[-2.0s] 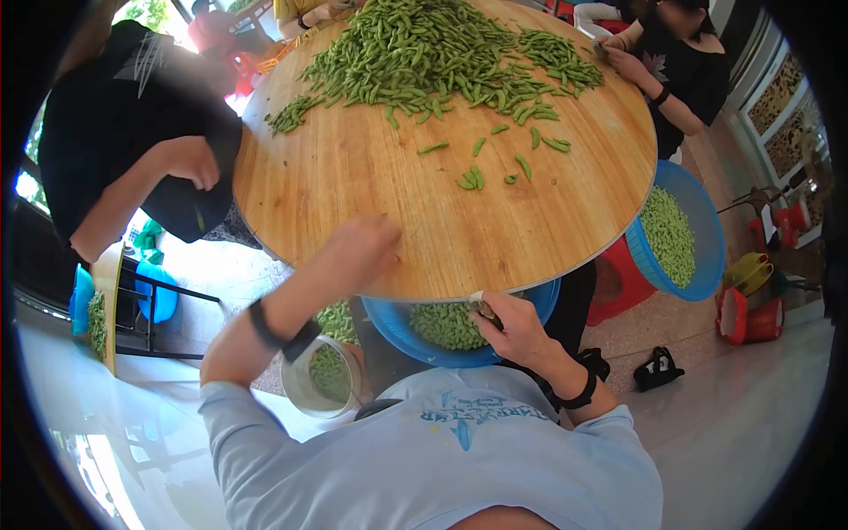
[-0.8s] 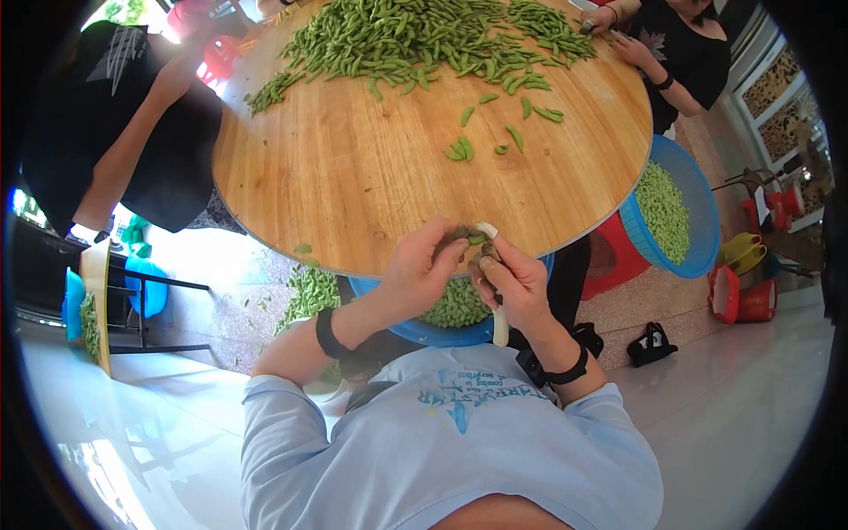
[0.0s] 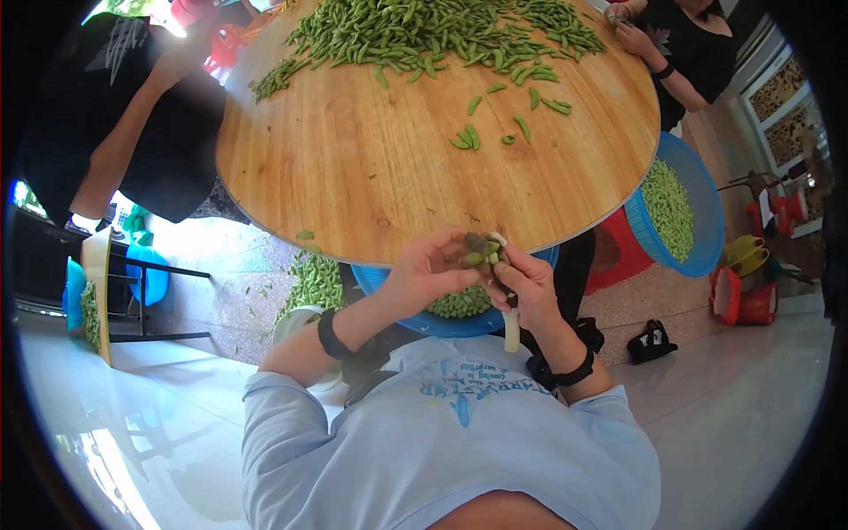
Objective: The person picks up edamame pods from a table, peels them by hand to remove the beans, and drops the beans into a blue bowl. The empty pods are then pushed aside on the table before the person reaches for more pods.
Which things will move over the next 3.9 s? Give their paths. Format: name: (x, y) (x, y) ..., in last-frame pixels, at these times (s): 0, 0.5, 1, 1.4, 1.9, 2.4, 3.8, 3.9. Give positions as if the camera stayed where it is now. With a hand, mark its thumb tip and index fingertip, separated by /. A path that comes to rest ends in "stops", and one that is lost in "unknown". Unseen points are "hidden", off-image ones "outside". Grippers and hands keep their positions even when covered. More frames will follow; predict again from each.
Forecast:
small knife with cream handle: (510, 307) (514, 303) (510, 316) (510, 312) (513, 276) (542, 282) (524, 284) (516, 290)
green edamame pod: (482, 254) (462, 247) (477, 256) (479, 267) (487, 260) hidden hidden hidden
green edamame pod: (458, 144) (458, 144) (458, 144) (458, 144) (458, 144) (458, 144) (477, 183) (488, 207)
left hand: (478, 269)/(484, 241) (466, 262)/(467, 252) (471, 270)/(468, 266) (466, 273)/(467, 270) (473, 269)/(476, 257) (504, 296)/(510, 234) (470, 191)/(465, 182) (480, 216)/(479, 206)
right hand: (502, 264)/(485, 240) (497, 276)/(492, 237) (494, 279)/(475, 248) (492, 280)/(474, 254) (489, 274)/(493, 247) (524, 282)/(529, 265) (525, 235)/(510, 213) (514, 237)/(498, 213)

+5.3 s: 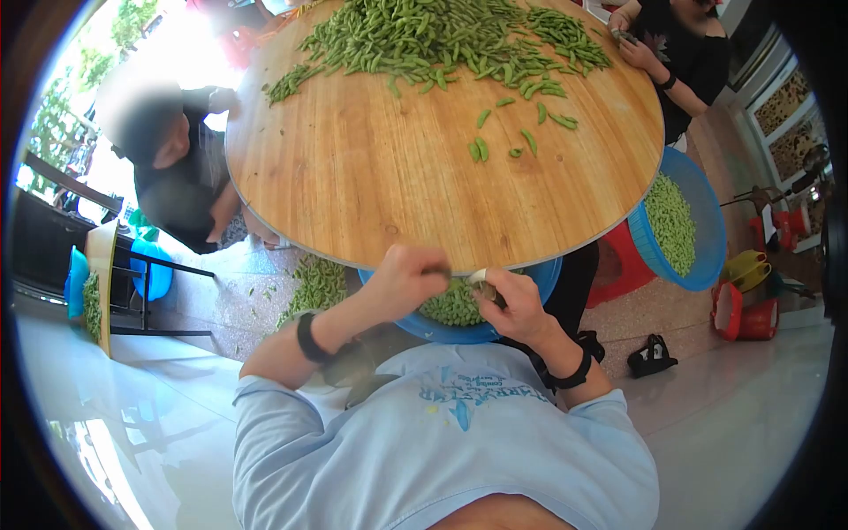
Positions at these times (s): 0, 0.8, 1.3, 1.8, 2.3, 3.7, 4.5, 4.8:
small knife with cream handle: (496, 297) (523, 294) (509, 299) (509, 297) (513, 278) (511, 298) (521, 310) (518, 313)
green edamame pod: (474, 152) (480, 155) (496, 228) (493, 235) (495, 257) hidden hidden hidden
green edamame pod: (482, 148) (482, 148) (482, 148) (482, 148) (482, 148) (499, 229) (496, 246) (498, 244)
left hand: (443, 283)/(438, 279) (479, 159)/(465, 149) (486, 236)/(488, 225) (479, 240)/(476, 216) (484, 256)/(485, 237) (490, 239)/(493, 225) (483, 254)/(485, 237) (492, 255)/(492, 243)
right hand: (479, 296)/(479, 277) (516, 275)/(509, 247) (510, 249)/(492, 230) (505, 252)/(489, 232) (489, 274)/(497, 247) (512, 249)/(497, 221) (514, 257)/(494, 239) (514, 258)/(496, 241)

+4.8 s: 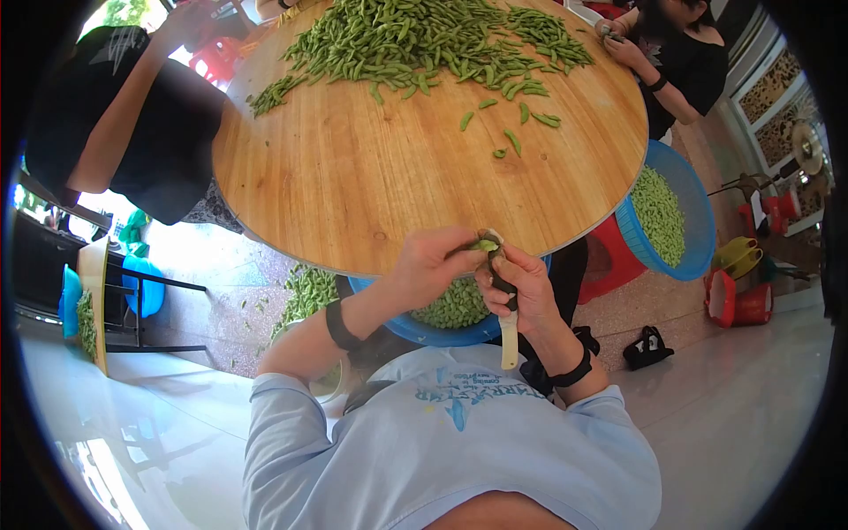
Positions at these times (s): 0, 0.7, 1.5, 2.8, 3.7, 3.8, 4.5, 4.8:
small knife with cream handle: (509, 313) (498, 274) (489, 286) (476, 303) (493, 285) (488, 290) (521, 299) (512, 292)
green edamame pod: (485, 245) (472, 266) hidden hidden hidden hidden hidden hidden
green edamame pod: (513, 140) (513, 140) (513, 140) (458, 237) (448, 262) hidden hidden hidden
small curled edamame pod: (498, 154) (498, 154) (498, 154) (498, 154) (498, 154) (498, 154) (490, 189) (486, 205)
left hand: (480, 257)/(479, 245) (462, 277)/(471, 266) (463, 199)/(455, 197) (445, 244)/(449, 243) (436, 268)/(437, 263) (401, 281)/(402, 270) (481, 150)/(475, 144) (479, 211)/(479, 194)
right hand: (502, 258)/(483, 243) (486, 270)/(490, 252) (474, 289)/(479, 275) (472, 255)/(456, 229) (469, 281)/(474, 253) (470, 291)/(472, 268) (514, 268)/(501, 250) (513, 240)/(498, 223)

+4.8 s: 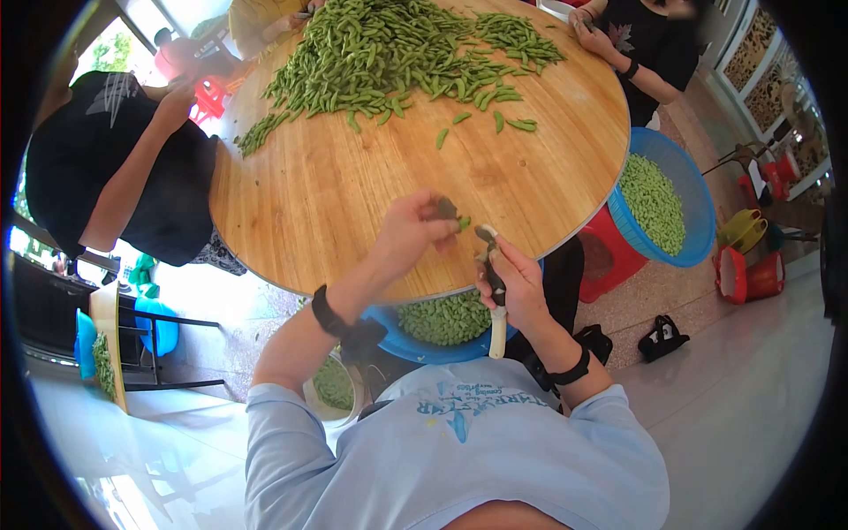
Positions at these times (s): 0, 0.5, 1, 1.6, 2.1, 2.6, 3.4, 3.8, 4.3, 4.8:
small knife with cream handle: (498, 305) (475, 314) (469, 291) (478, 310) (490, 301) (492, 303) (481, 285) (491, 289) (486, 296) (528, 292)
small curled edamame pod: (462, 223) (448, 250) (451, 273) hidden hidden hidden hidden hidden hidden hidden
green edamame pod: (441, 138) (441, 138) (441, 138) (441, 138) (425, 118) (474, 242) (461, 270) (452, 284) hidden hidden
green edamame pod: (521, 126) (521, 126) (521, 126) (521, 126) (521, 126) (521, 126) (521, 126) (521, 126) (521, 126) (520, 159)
left hand: (456, 229)/(455, 213) (437, 258)/(431, 244) (442, 264)/(436, 246) (356, 340)/(350, 333) (440, 134)/(437, 132) (467, 242)/(469, 244) (454, 268)/(457, 267) (440, 288)/(443, 293) (486, 192)/(485, 192) (518, 164)/(507, 152)
right hand: (493, 254)/(477, 238) (462, 270)/(447, 247) (451, 284)/(448, 258) (463, 312)/(459, 294) (474, 282)/(465, 258) (487, 253)/(471, 231) (463, 284)/(458, 258) (471, 285)/(469, 269) (467, 300)/(467, 276) (528, 257)/(515, 237)

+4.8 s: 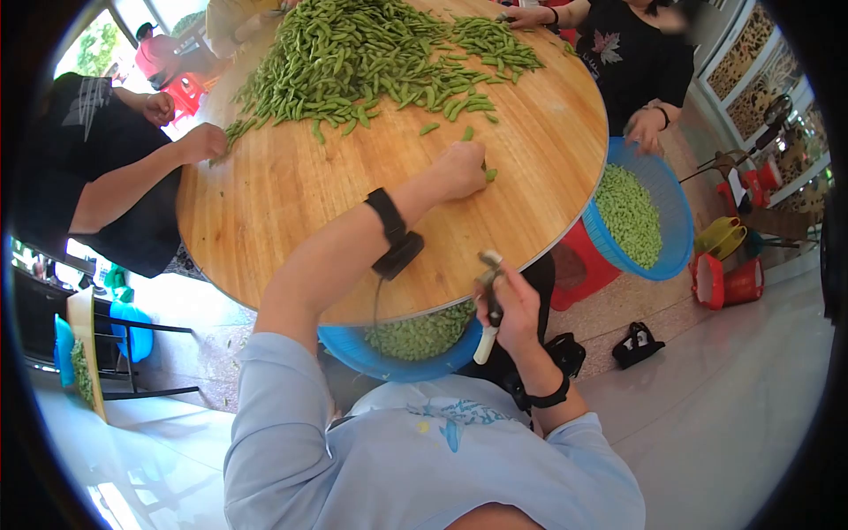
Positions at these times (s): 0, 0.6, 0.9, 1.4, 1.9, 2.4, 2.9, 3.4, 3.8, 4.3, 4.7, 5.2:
small knife with cream handle: (492, 318) (437, 345) (430, 348) (443, 354) (441, 346) (432, 312) (448, 360) (508, 246) (478, 196) (535, 168) (477, 135) (456, 159)
green edamame pod: (489, 174) (413, 272) (410, 279) (412, 285) (413, 289) (406, 304) hidden hidden hidden hidden hidden hidden
bunch of green edamame pods: hidden hidden hidden hidden hidden hidden hidden hidden (411, 87) (369, 110) (375, 113) (384, 157)
left hand: (486, 179)/(475, 166) (407, 290)/(408, 286) (401, 294)/(402, 283) (400, 303)/(395, 292) (395, 292)/(405, 296) (394, 321)/(396, 303) (308, 346)/(304, 338) (384, 59)/(385, 36) (394, 69)/(412, 49) (294, 61)/(288, 65) (304, 95)/(298, 102) (364, 119)/(370, 122)
right hand: (492, 282)/(479, 260) (432, 288)/(408, 270) (424, 290)/(404, 281) (432, 288)/(418, 290) (426, 300)/(412, 278) (420, 301)/(419, 281) (453, 331)/(439, 307) (620, 248)/(585, 262) (531, 171)/(510, 175) (521, 138)/(518, 125) (462, 105)/(467, 77) (428, 137)/(408, 103)

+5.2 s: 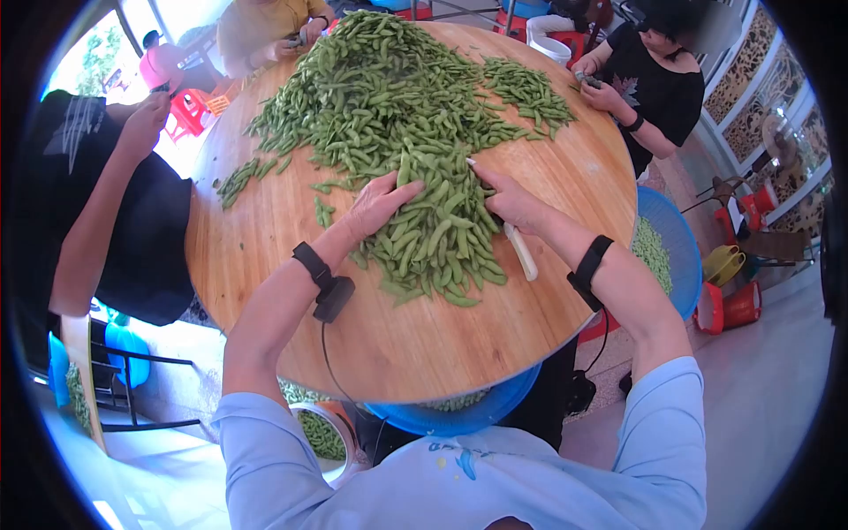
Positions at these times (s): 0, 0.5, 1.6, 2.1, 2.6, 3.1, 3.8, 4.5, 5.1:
small knife with cream handle: (510, 232) (499, 265) (492, 429) (494, 426) (510, 438) (511, 448) (490, 418) (488, 424) hidden
bunch of green edamame pods: (435, 225) (426, 290) (422, 286) (422, 286) (422, 286) (422, 286) (422, 286) (422, 286) (421, 277)
green edamame pod: hidden hidden (453, 380) (463, 381) (473, 393) (471, 407) (477, 405) (460, 410) hidden
left hand: (419, 185)/(419, 183) (377, 275)/(367, 250) (435, 388)/(437, 380) (452, 389)/(456, 379) (456, 398)/(463, 388) (464, 417)/(460, 411) (473, 405)/(479, 394) (465, 420)/(465, 405) (408, 373)/(416, 356)
right hand: (484, 208)/(460, 166) (503, 277)/(477, 231) (481, 396)/(461, 367) (479, 400)/(459, 367) (490, 403)/(464, 388) (489, 410)/(468, 408) (492, 416)/(484, 393) (492, 424)/(479, 399) (458, 357)/(455, 337)

